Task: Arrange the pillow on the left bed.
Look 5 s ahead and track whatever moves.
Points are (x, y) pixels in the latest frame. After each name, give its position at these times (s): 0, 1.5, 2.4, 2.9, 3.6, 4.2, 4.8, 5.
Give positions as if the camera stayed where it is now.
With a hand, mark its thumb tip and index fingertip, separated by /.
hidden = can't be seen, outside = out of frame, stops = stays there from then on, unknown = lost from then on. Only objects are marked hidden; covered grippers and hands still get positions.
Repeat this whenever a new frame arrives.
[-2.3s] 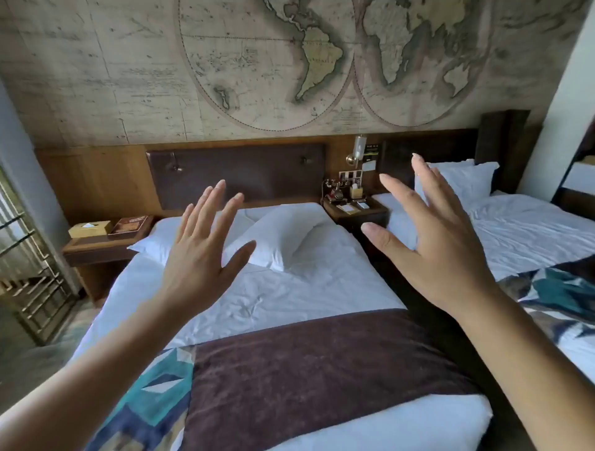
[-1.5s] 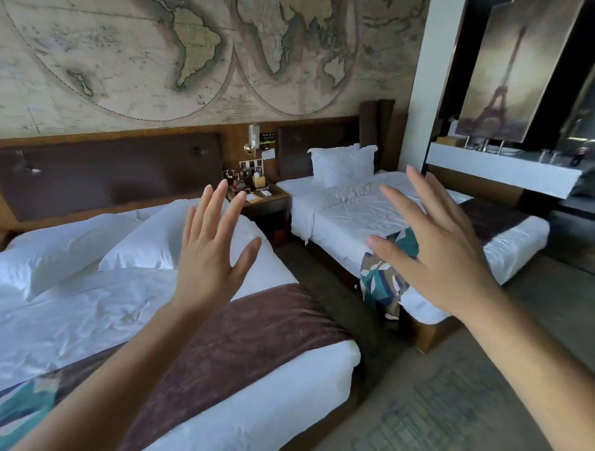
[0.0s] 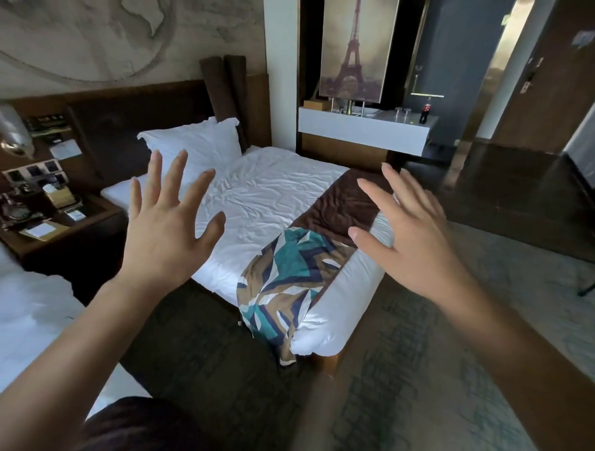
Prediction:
left hand: (221, 214)/(205, 172) (59, 145)/(33, 130) outside outside outside outside outside outside
right hand: (356, 226)/(362, 181) (138, 132)/(132, 118) (9, 133)/outside outside outside outside outside outside

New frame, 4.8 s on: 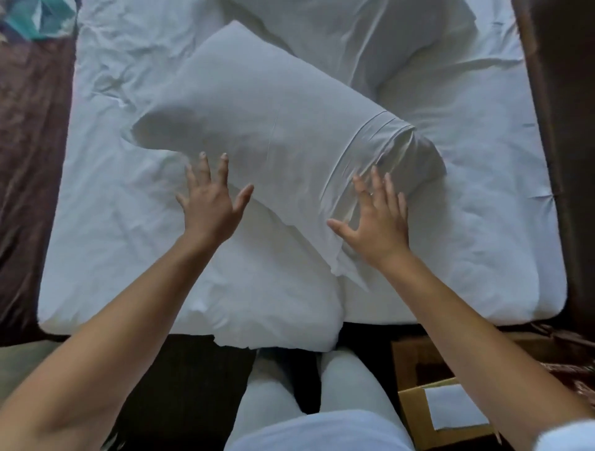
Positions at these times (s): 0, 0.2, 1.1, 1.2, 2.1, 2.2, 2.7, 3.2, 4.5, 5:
white pillow: (284, 135) (284, 135) (294, 150) (291, 144) (262, 192) (263, 187) (245, 201) (230, 201) (473, 290) (475, 262)
left hand: (250, 186)/(223, 157) (267, 176)/(229, 170) (266, 181)/(273, 194) (261, 172)/(265, 185) (302, 171)/(302, 196) (301, 172)/(303, 195) (232, 189)/(213, 237) (224, 213)/(218, 227) (514, 249)/(496, 274) (512, 240)/(487, 258)
right hand: (330, 218)/(357, 173) (321, 233)/(347, 189) (357, 231)/(348, 207) (357, 218)/(350, 208) (406, 266)/(433, 222) (388, 251)/(431, 200) (309, 289)/(348, 239) (307, 347)/(336, 297) outside (529, 432)/outside

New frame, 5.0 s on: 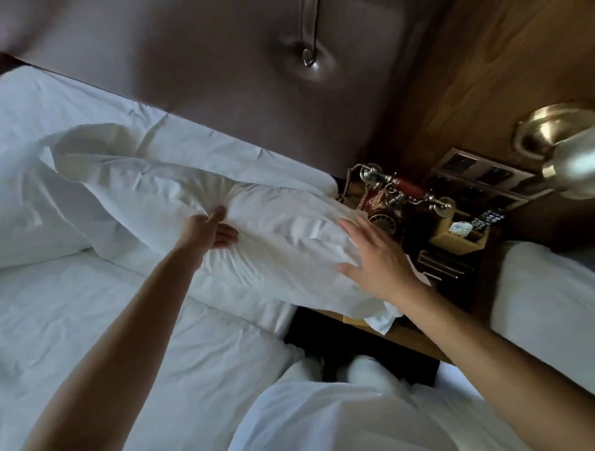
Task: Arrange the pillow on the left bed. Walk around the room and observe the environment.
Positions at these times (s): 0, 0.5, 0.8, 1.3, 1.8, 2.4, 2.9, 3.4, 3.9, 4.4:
white pillow: (242, 231) (248, 224) (272, 201) (303, 189) (303, 190) (338, 240) (338, 240) (338, 240) hidden hidden
left hand: (224, 208)/(231, 227) (231, 182)/(243, 206) (239, 141)/(251, 172) (300, 134)/(297, 161) (293, 136)/(287, 154) (227, 198)/(171, 141) unknown
right hand: (334, 267)/(344, 218) (363, 231)/(378, 218) (406, 204)/(407, 214) (431, 218)/(424, 218) (430, 216)/(458, 195) (400, 215)/(410, 120) unknown

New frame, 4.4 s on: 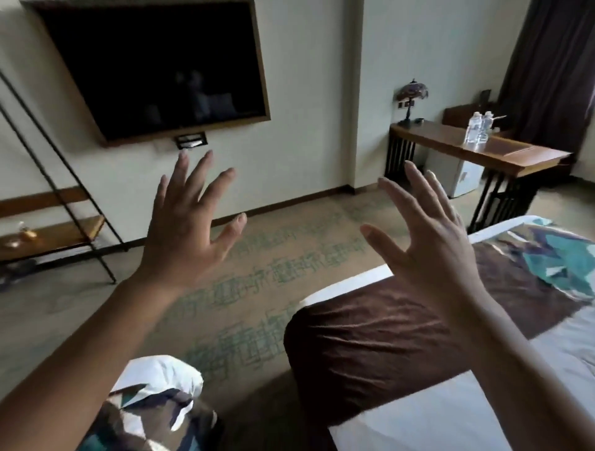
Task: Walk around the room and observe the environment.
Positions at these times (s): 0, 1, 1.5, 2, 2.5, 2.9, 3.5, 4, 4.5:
left hand: (240, 216)/(228, 173) (132, 143)/(122, 125) (190, 114)/(185, 102) (260, 109)/(260, 100) (309, 97)/(312, 88) (347, 91)/(351, 82) (406, 92)/(412, 83) (446, 86)/(454, 78) (498, 79)/(507, 71)
right hand: (367, 225)/(382, 175) (184, 143)/(190, 123) (230, 117)/(236, 105) (286, 119)/(294, 110) (325, 101)/(335, 93) (365, 96)/(375, 87) (422, 96)/(436, 88) (459, 86)/(473, 78) (516, 79)/(532, 72)

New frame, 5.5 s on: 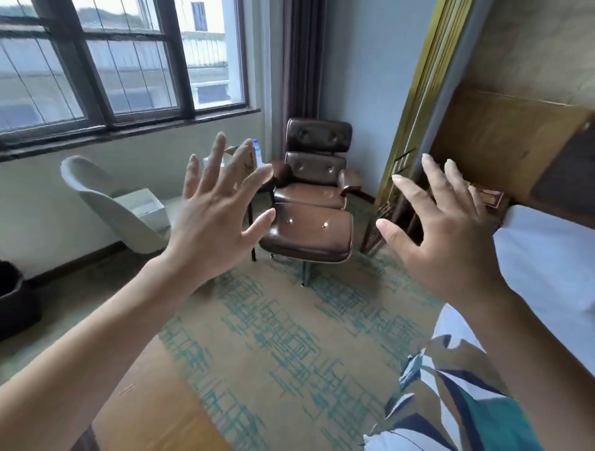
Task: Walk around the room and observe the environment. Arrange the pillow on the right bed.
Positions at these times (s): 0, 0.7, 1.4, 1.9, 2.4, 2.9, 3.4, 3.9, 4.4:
white pillow: hidden (587, 276) (587, 276) (587, 276) (587, 276) (587, 276) (587, 276) (587, 276) outside
left hand: (272, 212)/(266, 168) (384, 139)/(385, 116) (439, 122)/(448, 106) (509, 118)/(520, 104) (555, 120)/(570, 109) outside outside (593, 230)/outside (578, 239)/(582, 241)
right hand: (385, 218)/(399, 177) (455, 155)/(475, 134) (490, 141)/(517, 131) (557, 140)/(585, 131) outside outside outside outside outside

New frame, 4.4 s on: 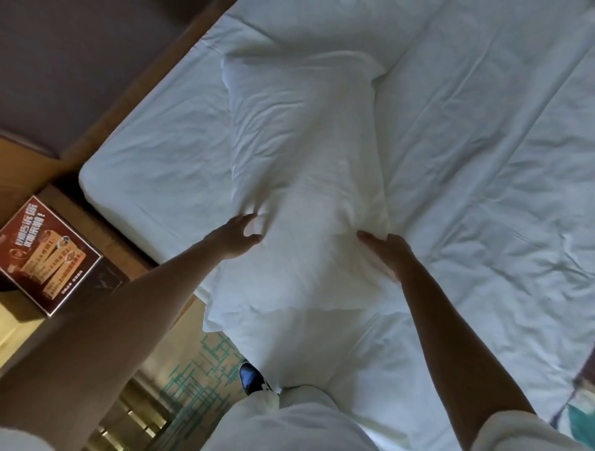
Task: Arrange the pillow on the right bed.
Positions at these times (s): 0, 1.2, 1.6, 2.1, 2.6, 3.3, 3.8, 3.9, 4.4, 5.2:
white pillow: (305, 191) (225, 137) (186, 161) (149, 154) (91, 119) (91, 129) (131, 144) (132, 145) (63, 132) (33, 144)
left hand: (260, 236)/(253, 211) (167, 306)/(146, 265) (101, 337)/(106, 302) (34, 326)/(56, 311) outside outside outside outside outside outside
right hand: (357, 233)/(370, 243) (142, 219)/(172, 232) (105, 254)/(151, 257) (79, 223)/(114, 234) outside (1, 13)/(96, 60) (92, 87)/(123, 112) (101, 86)/(129, 109) (16, 62)/(41, 73) outside

